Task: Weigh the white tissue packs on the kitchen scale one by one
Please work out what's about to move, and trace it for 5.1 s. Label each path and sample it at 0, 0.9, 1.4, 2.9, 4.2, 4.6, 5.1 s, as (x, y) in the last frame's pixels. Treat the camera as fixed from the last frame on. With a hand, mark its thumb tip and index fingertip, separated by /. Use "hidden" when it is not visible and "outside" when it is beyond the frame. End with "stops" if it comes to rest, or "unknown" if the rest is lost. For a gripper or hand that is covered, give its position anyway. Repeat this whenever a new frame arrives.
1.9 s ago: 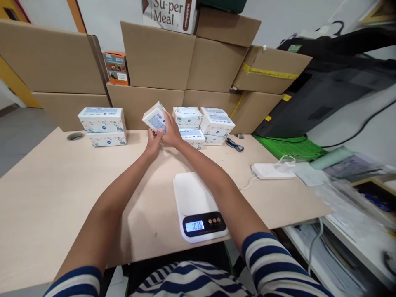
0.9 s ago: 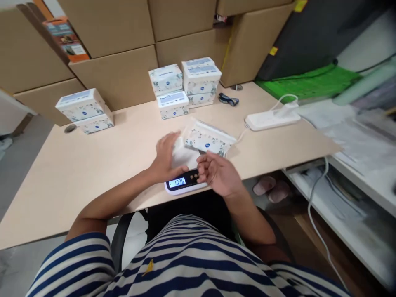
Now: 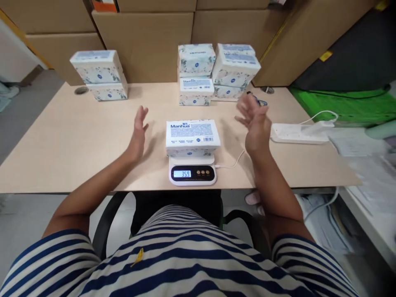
white Manhua tissue pack: (192, 138) (192, 138) (192, 138) (107, 100) (106, 94) stops
left hand: (136, 125)/(142, 100) (113, 112)/(130, 99) (119, 116)/(132, 98) (102, 105)/(102, 97) (173, 141)/(178, 120) (173, 141)/(178, 120) (150, 92)/(160, 106)
right hand: (264, 103)/(243, 91) (297, 116)/(274, 102) (293, 115)/(269, 98) (217, 120)/(219, 108) (225, 119)/(208, 115) (222, 118)/(208, 121) (218, 94)/(211, 104)

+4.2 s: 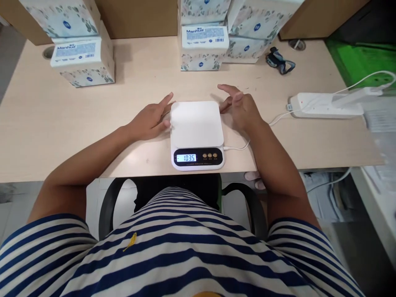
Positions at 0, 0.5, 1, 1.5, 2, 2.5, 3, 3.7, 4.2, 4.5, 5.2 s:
white Manhua tissue pack: (204, 48) (204, 48) (204, 48) (197, 59) (198, 111) (198, 111) (198, 111) (198, 111) (189, 122) (185, 119) (54, 46)
left hand: (172, 124)/(176, 96) (171, 124)/(177, 96) (138, 56)/(153, 77) unknown
right hand: (237, 92)/(214, 89) (233, 91)/(213, 97) (228, 57)/(218, 73) (218, 35)/(212, 59) (259, 101)/(231, 100) unknown

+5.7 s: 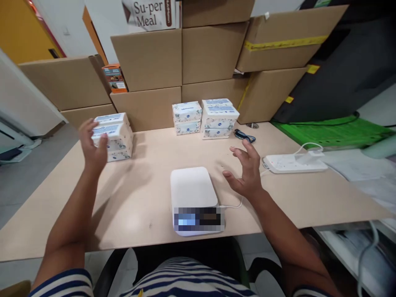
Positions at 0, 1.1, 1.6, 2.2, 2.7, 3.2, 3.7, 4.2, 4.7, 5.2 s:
white Manhua tissue pack: (187, 111) (192, 109) (192, 120) (196, 172) (195, 171) (200, 176) (200, 185) (205, 177) stops
left hand: (111, 135)/(101, 125) (187, 122)/(181, 102) (181, 136)/(178, 111) (173, 163)/(168, 146) (170, 171)/(181, 160) (179, 182)/(175, 166) (171, 190)/(169, 193) (179, 192)/(179, 185) (180, 206)/(170, 168) (179, 204)/(165, 161)

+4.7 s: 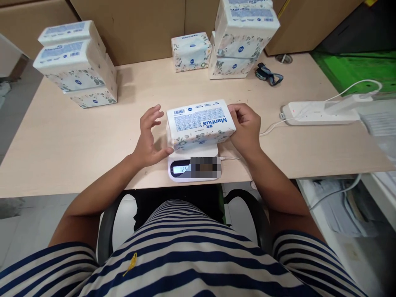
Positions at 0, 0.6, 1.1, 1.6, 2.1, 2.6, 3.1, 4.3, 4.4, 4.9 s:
white Manhua tissue pack: (200, 125) (200, 124) (200, 123) (201, 123) (198, 125) (165, 126) (86, 124) (83, 106) stops
left hand: (170, 157)/(157, 113) (170, 156)/(151, 104) (169, 157)/(150, 105) (171, 157)/(153, 104) (168, 157)/(155, 104) (151, 154)/(116, 89) (58, 120)/(59, 107) (170, 100)/(159, 55) (190, 71)/(183, 28) (192, 63)/(182, 41)
right hand: (226, 107)/(221, 112) (230, 106)/(222, 112) (235, 105)/(226, 109) (237, 106)/(227, 109) (231, 133)/(228, 89) (220, 152)/(245, 103) (217, 145)/(232, 105) (239, 130)/(272, 81) (280, 105)/(327, 63) (260, 90)/(278, 64)

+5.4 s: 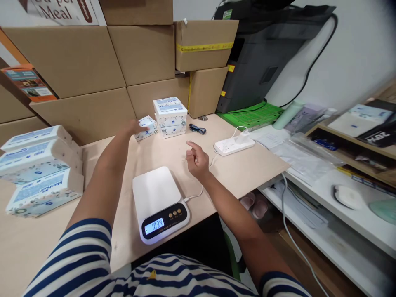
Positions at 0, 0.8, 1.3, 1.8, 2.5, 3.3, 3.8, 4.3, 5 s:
white Manhua tissue pack: (145, 128) (141, 131) (135, 137) (177, 153) (163, 179) (156, 182) (157, 182) (155, 182) (147, 183)
left hand: (155, 130)/(140, 123) (150, 140)/(129, 128) (149, 148)/(133, 135) (173, 174)/(167, 141) (148, 214)/(139, 186) (120, 204)/(126, 174) (122, 200)/(137, 171) (124, 203)/(143, 175) (122, 215)/(134, 176)
right hand: (187, 151)/(183, 142) (188, 158)/(186, 151) (181, 162)/(181, 153) unknown

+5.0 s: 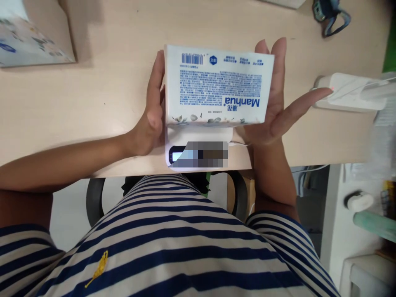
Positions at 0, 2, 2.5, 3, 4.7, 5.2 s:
white Manhua tissue pack: outside outside outside outside (217, 88) (217, 88)
right hand: (314, 99)/(263, 32) (279, 94)/(274, 16) outside unknown

